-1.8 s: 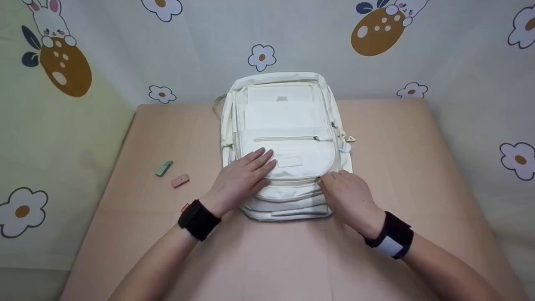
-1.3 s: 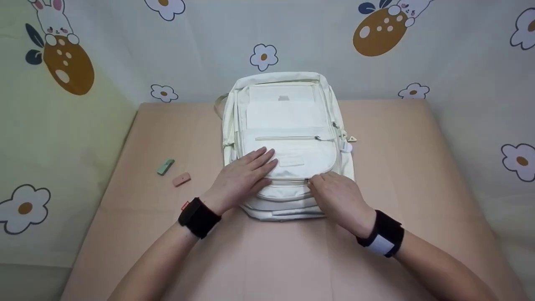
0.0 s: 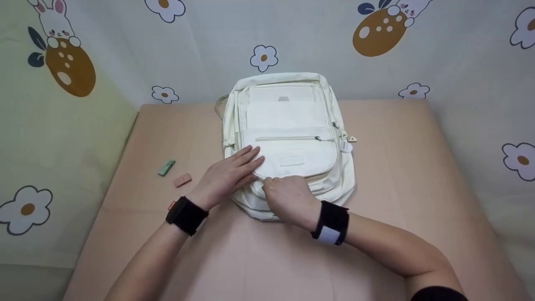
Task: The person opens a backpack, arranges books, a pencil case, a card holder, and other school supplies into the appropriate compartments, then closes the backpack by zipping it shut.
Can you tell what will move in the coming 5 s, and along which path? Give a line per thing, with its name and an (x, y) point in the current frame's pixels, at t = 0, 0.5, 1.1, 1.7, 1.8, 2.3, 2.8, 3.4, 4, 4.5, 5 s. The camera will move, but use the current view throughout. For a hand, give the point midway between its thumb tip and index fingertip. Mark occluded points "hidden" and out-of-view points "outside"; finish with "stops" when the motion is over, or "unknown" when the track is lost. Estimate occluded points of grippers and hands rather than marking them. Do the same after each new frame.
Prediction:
left hand: (257, 170) (257, 170) (254, 175) (259, 187) (259, 187) (242, 180) (239, 176) (239, 175) (233, 156) (233, 141) (248, 160)
right hand: (272, 197) (278, 181) (294, 177) (295, 179) (295, 180) (294, 181) (281, 178) (265, 181) stops

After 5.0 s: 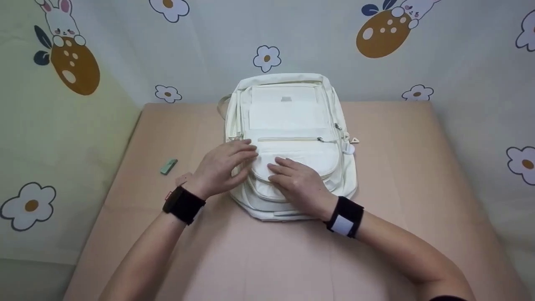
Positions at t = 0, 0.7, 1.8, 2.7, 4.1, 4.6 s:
pink eraser: (183, 179) (183, 179) hidden hidden (187, 177) (224, 159)
left hand: (250, 160) (256, 171) (248, 115) (248, 101) (183, 181) (223, 163)
right hand: (268, 183) (272, 181) (324, 131) (318, 123) stops

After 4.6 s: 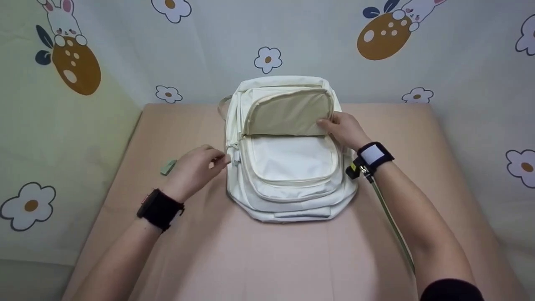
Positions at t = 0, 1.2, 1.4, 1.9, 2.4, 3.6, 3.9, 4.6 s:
pink eraser: (225, 160) (290, 145) stops
green eraser: (168, 167) (168, 167) (168, 167) (168, 167) hidden (205, 155) (260, 151) (296, 154)
left hand: (224, 164) (288, 150) (288, 150) (252, 142) (187, 150) (201, 162) (255, 157) (291, 158)

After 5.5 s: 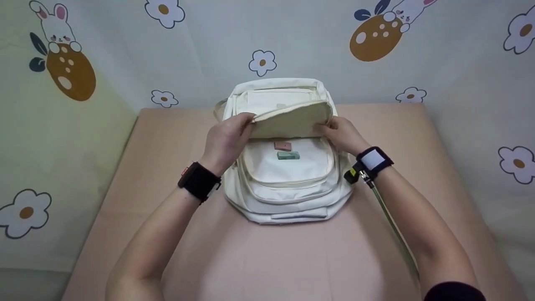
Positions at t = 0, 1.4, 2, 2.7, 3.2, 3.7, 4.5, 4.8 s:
left hand: (251, 124) (250, 173) (250, 181) (246, 168) (234, 141) (233, 144) (233, 159) (234, 164)
right hand: (313, 130) (320, 174) (314, 179) (272, 185) stops

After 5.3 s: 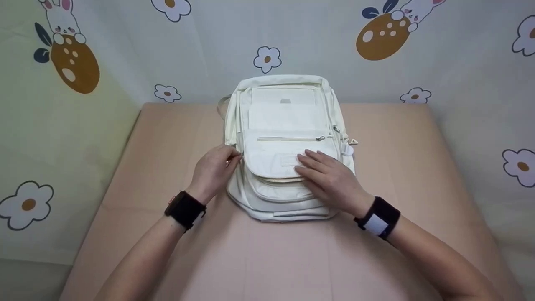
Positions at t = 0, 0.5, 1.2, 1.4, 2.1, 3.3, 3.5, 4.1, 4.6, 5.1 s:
left hand: (236, 160) (238, 167) (246, 183) (246, 183) (248, 185) (273, 189) (273, 189) (291, 186) (299, 189) (275, 178)
right hand: (296, 178) (297, 180) (299, 180) (307, 175) (320, 175) (333, 168) stops

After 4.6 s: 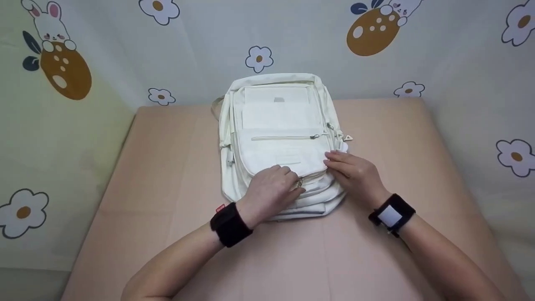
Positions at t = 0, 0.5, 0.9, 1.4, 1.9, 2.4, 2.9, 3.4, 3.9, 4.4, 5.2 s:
left hand: (294, 187) (269, 177) (269, 179) (269, 179) (269, 180) (269, 179) (287, 174) (302, 177) (299, 177) (300, 177) (315, 170)
right hand: (325, 168) (325, 168) (323, 170) (306, 188) (319, 185) (328, 180) (326, 181) (324, 182) (338, 167) (337, 159) (335, 160)

